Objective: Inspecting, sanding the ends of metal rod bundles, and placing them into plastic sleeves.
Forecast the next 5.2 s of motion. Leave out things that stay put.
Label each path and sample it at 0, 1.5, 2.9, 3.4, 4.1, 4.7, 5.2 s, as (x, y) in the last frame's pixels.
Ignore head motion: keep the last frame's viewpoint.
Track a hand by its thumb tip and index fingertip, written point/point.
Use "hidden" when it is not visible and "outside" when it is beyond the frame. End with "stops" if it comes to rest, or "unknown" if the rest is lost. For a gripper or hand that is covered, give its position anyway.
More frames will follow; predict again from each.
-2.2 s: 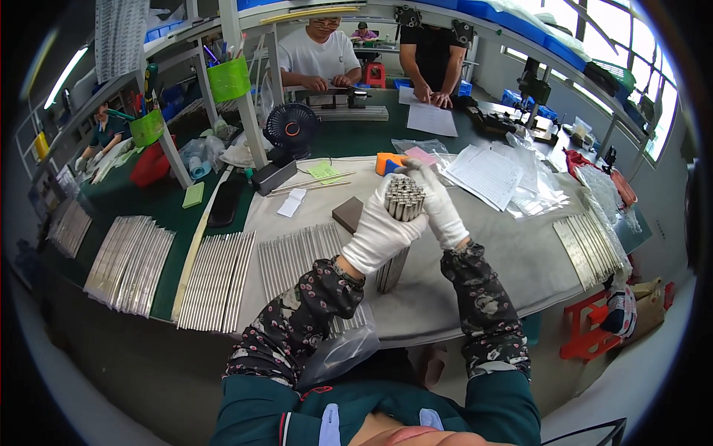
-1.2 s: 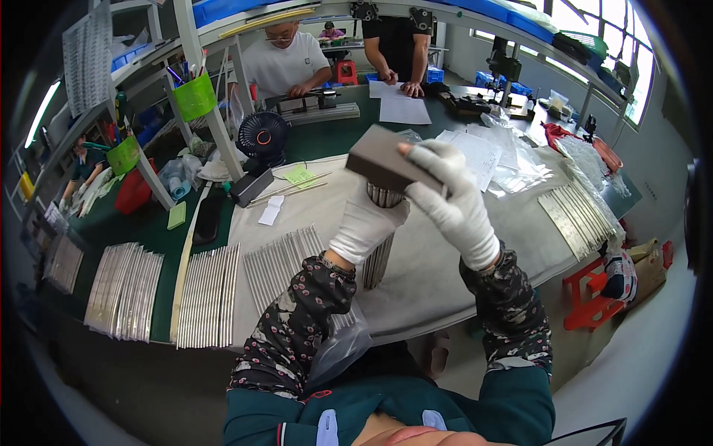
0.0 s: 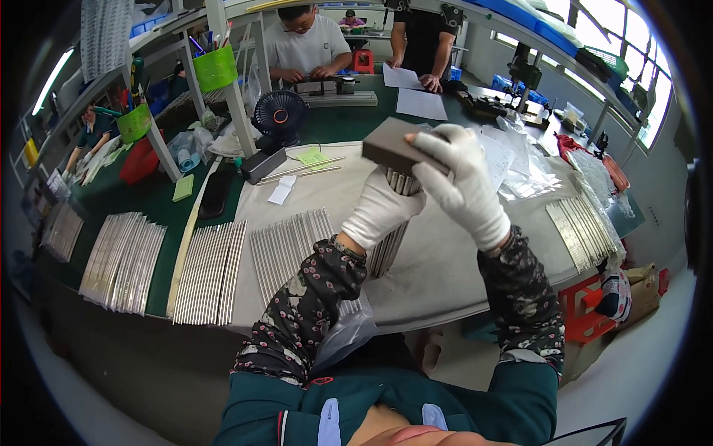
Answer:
bundle of metal rods: (392, 223) (387, 236) (379, 234) (391, 221) (385, 214) (397, 218) (435, 281)
dark brown sanding block: (403, 149) (381, 166) (364, 172) (411, 151) (429, 146) (448, 224) (448, 224)
left hand: (424, 197)/(419, 161) (420, 199)/(410, 160) (426, 198)/(422, 174) (426, 199)/(416, 160) (415, 195)/(406, 164) (409, 239)/(407, 210) (403, 335)/(407, 324)
right hand: (419, 168)/(417, 136) (407, 182)/(400, 145) (413, 175)/(409, 143) (414, 189)/(414, 152) (431, 176)/(434, 148) (385, 222)/(385, 171) (469, 223)/(465, 211)

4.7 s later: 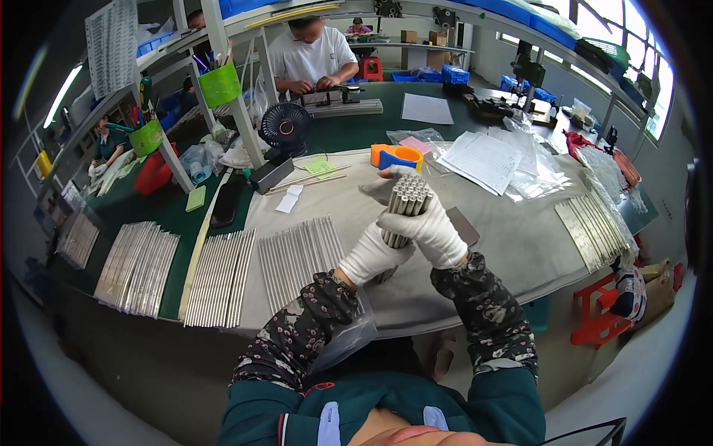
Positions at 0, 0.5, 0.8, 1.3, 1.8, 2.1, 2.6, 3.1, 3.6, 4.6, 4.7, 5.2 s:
bundle of metal rods: (400, 223) (438, 285) (355, 338) (294, 390) (299, 390) (297, 391) (298, 391) (300, 388) (277, 401) (409, 225) (410, 222) (422, 229)
dark brown sanding block: (461, 227) (461, 227) (461, 227) (461, 227) (461, 227) (461, 227) (461, 227) (461, 227) (461, 227) (461, 227) (461, 227) (461, 211)
left hand: (413, 244)/(411, 215) (406, 339)/(411, 329) (305, 356)/(324, 360) (277, 390)/(285, 385) (292, 397)/(299, 390) (282, 392)/(289, 387) (284, 397)/(290, 388) (289, 398)/(293, 391) (227, 373)/(225, 376) (442, 222)/(418, 182) (438, 220)/(425, 196) (447, 208)/(435, 186)
right hand: (384, 226)/(386, 177) (472, 226)/(467, 213) (351, 329)/(354, 288) (278, 408)/(270, 389) (278, 408)/(273, 390) (279, 410)/(272, 392) (279, 411)/(272, 392) (281, 409)/(272, 389) (285, 398)/(273, 390) (385, 271)/(391, 252) (389, 275)/(392, 249) (447, 227)/(461, 205)

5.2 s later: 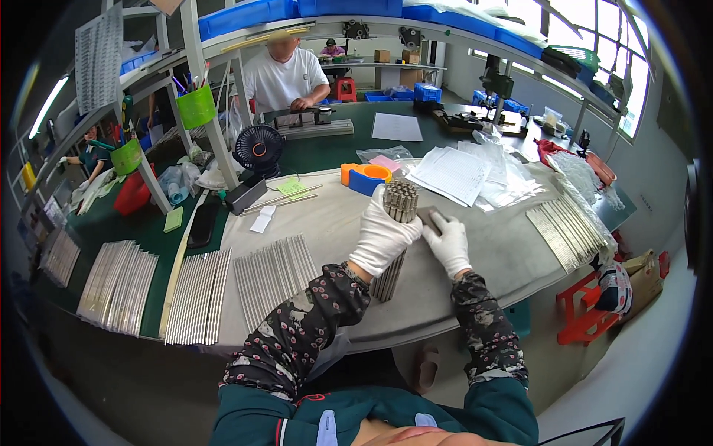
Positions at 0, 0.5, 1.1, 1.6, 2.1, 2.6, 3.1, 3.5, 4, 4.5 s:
bundle of metal rods: (392, 240) (387, 247) (389, 237) (388, 240) (384, 246) (400, 365) (358, 380) (295, 323) (290, 289) (341, 282)
dark brown sanding block: (432, 220) (393, 168) (416, 154) (435, 231) (436, 237) stops
clear plastic sleeve of rods: (284, 292) (284, 292) (284, 292) (284, 292) (284, 292) (279, 308) (275, 308) (263, 300) (281, 295) (339, 286)
left hand: (417, 217)/(403, 196) (413, 210)/(402, 182) (412, 215)/(401, 188) (413, 219)/(401, 198) (398, 212)/(388, 202) (308, 371)/(300, 340) (312, 348)/(301, 345) (316, 344)/(304, 344) (350, 339)/(342, 337) (361, 349)/(355, 347)
right hand: (419, 236)/(432, 214) (409, 181)/(404, 150) (405, 175)/(401, 149) (428, 241)/(437, 223) (378, 306)/(380, 290) (417, 422)/(406, 399) (391, 432)/(378, 410) (310, 361)/(301, 356) (314, 314)/(307, 301) (362, 293)/(358, 279)

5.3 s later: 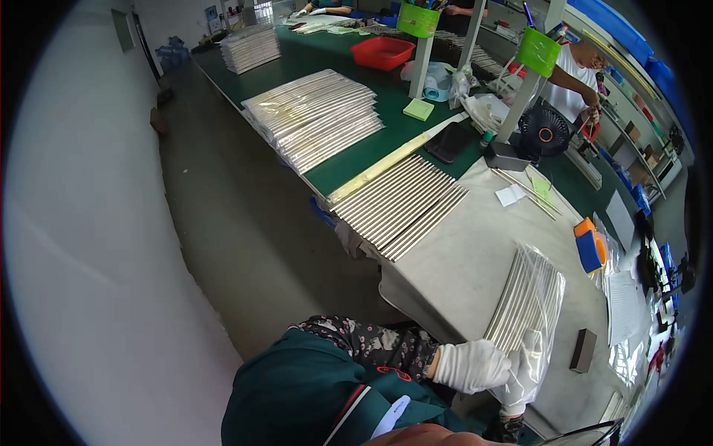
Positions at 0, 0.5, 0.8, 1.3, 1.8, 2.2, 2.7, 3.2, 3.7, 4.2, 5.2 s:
clear plastic sleeve of rods: (526, 316) (520, 320) (509, 318) (513, 325) (512, 326) (512, 327) (512, 328) stops
left hand: (493, 384)/(490, 377) (483, 352)/(482, 336) (486, 336)/(515, 308) (466, 355)/(509, 314) (494, 337)/(515, 300) (488, 332)/(510, 302) (486, 333)/(513, 303) (488, 336)/(516, 305) (467, 348)/(501, 304) (463, 343)/(502, 302) (469, 339)/(508, 301)
right hand: (507, 356)/(523, 333) (490, 356)/(520, 324) (482, 363)/(500, 333) (464, 374)/(496, 343) (468, 365)/(488, 341) (474, 361)/(503, 336) (491, 358)/(526, 340) (493, 363)/(528, 347) (479, 386)/(511, 367) (480, 394)/(519, 375) (496, 374)/(518, 365)

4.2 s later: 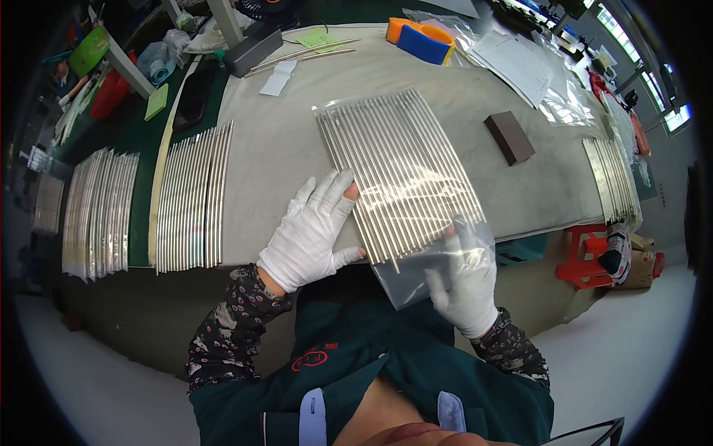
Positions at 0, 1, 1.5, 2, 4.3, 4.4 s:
clear plastic sleeve of rods: (405, 190) (406, 188) (405, 184) (404, 187) (389, 202) (389, 198)
left hand: (362, 254)/(355, 184) (362, 245)/(358, 178) (367, 244)/(365, 184) (374, 237)/(362, 170) (352, 263)/(373, 285) (354, 258)/(374, 283)
right hand: (434, 275)/(452, 230) (429, 247)/(441, 220) (395, 278)/(383, 247) (395, 270)/(408, 269) (447, 245)/(444, 275) (449, 240)/(447, 269)

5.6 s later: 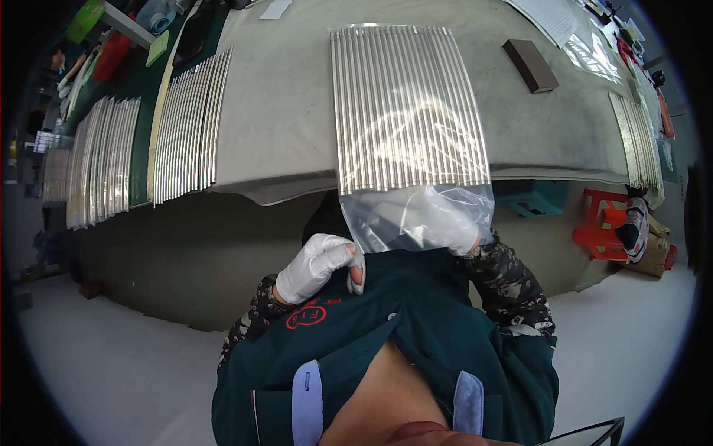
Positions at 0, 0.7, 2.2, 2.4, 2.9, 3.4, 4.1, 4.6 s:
clear plastic sleeve of rods: (410, 128) (412, 120) (410, 110) stops
orange and blue tape dispenser: outside outside outside outside (464, 32) (436, 107) (492, 100) outside
left hand: (351, 244)/(354, 281) (287, 191)/(310, 221) (411, 195)/(424, 130) (412, 196)/(424, 133) (364, 48)/(364, 20) (363, 33)/(364, 48) (142, 55)/(147, 58) (192, 8)/(175, 28)
right hand: (387, 227)/(368, 211) (393, 217)/(379, 206) outside outside (511, 84)/(499, 24) (473, 167)/(460, 73) (512, 147)/(492, 103) (453, 20)/outside

